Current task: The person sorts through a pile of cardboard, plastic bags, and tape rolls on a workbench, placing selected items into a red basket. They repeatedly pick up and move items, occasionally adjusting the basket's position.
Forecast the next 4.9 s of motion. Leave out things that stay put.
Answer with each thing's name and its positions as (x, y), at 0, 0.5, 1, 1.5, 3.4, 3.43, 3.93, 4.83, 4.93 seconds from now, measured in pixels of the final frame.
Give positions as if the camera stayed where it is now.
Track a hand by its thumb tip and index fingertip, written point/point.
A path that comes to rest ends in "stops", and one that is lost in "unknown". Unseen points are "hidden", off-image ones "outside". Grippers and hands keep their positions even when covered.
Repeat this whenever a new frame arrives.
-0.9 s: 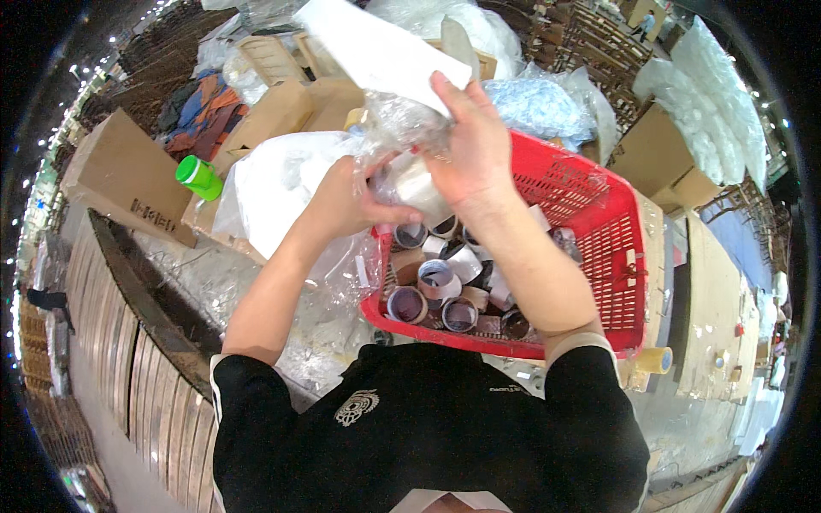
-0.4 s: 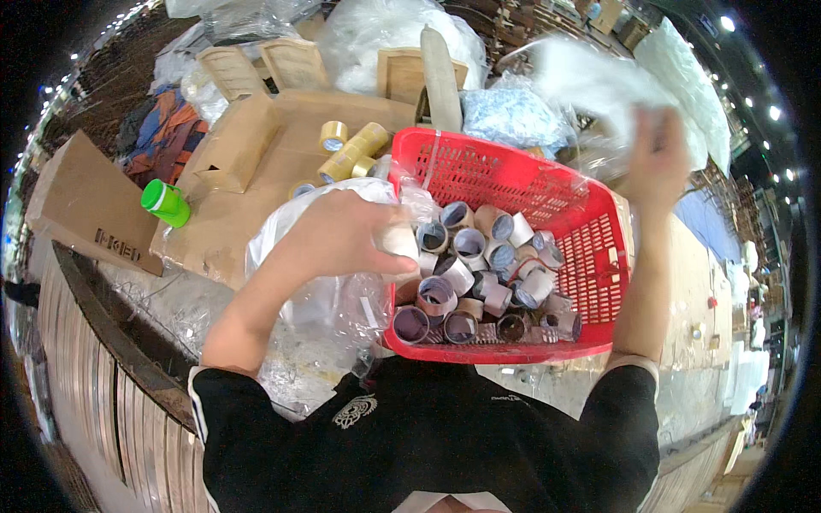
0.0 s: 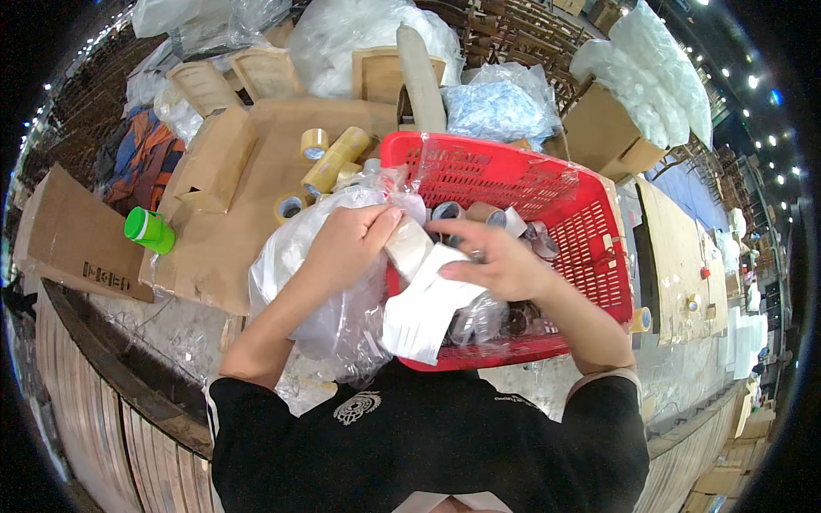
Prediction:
white sheet with crumpled clear wrap: (434, 305) (339, 158) (283, 147) hidden hidden hidden hidden hidden hidden
whitish tape roll: (408, 246) (311, 93) hidden hidden hidden hidden hidden hidden hidden
translucent plastic bag of white scraps: (331, 285) (206, 287) (173, 306) (175, 305) hidden hidden (211, 98) stops
clear bag of light blue pieces: hidden hidden hidden hidden hidden outside (371, 352) (332, 273) (345, 277)
left hand: (399, 219)/(397, 221) (199, 285)/(182, 295) (205, 244)/(196, 234) (194, 262)/(181, 244) (568, 413)/(577, 404) (562, 413)/(570, 405) (409, 330)/(409, 342) (358, 286)/(357, 311) (363, 292)/(361, 317)
right hand: (458, 278)/(442, 244) (354, 129)/(355, 112) (290, 127)/(293, 112) (230, 288)/(222, 288) outside outside (463, 318)/(466, 317) (359, 255)/(402, 264) (330, 305)/(354, 313)

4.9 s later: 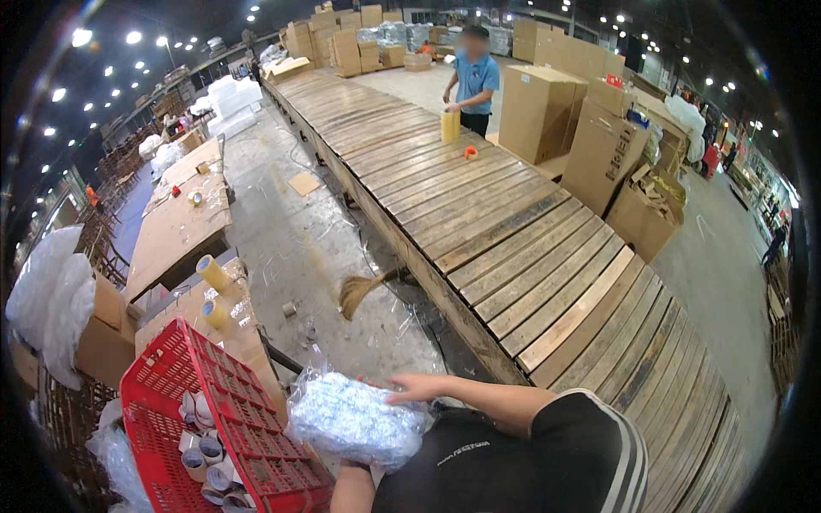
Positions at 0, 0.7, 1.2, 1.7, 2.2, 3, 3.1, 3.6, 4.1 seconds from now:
clear bag of light blue pieces: (357, 418) (408, 341) (394, 352) (318, 396) (92, 347) (234, 193) stops
left hand: (356, 397)/(376, 388) (375, 331)/(390, 327) (372, 389)/(382, 382) (307, 494)/(282, 466) (313, 500)/(282, 508) (373, 132)/(347, 138) (401, 107)/(379, 112) (407, 158)/(393, 157) (390, 187)/(363, 187)
right hand: (381, 405)/(375, 391) (428, 349)/(411, 356) (431, 315)/(412, 315) (373, 334)/(351, 354) (95, 315)/(98, 329) (165, 298)/(161, 303) (200, 233)/(195, 236) (333, 174)/(317, 184) (376, 197)/(362, 196)

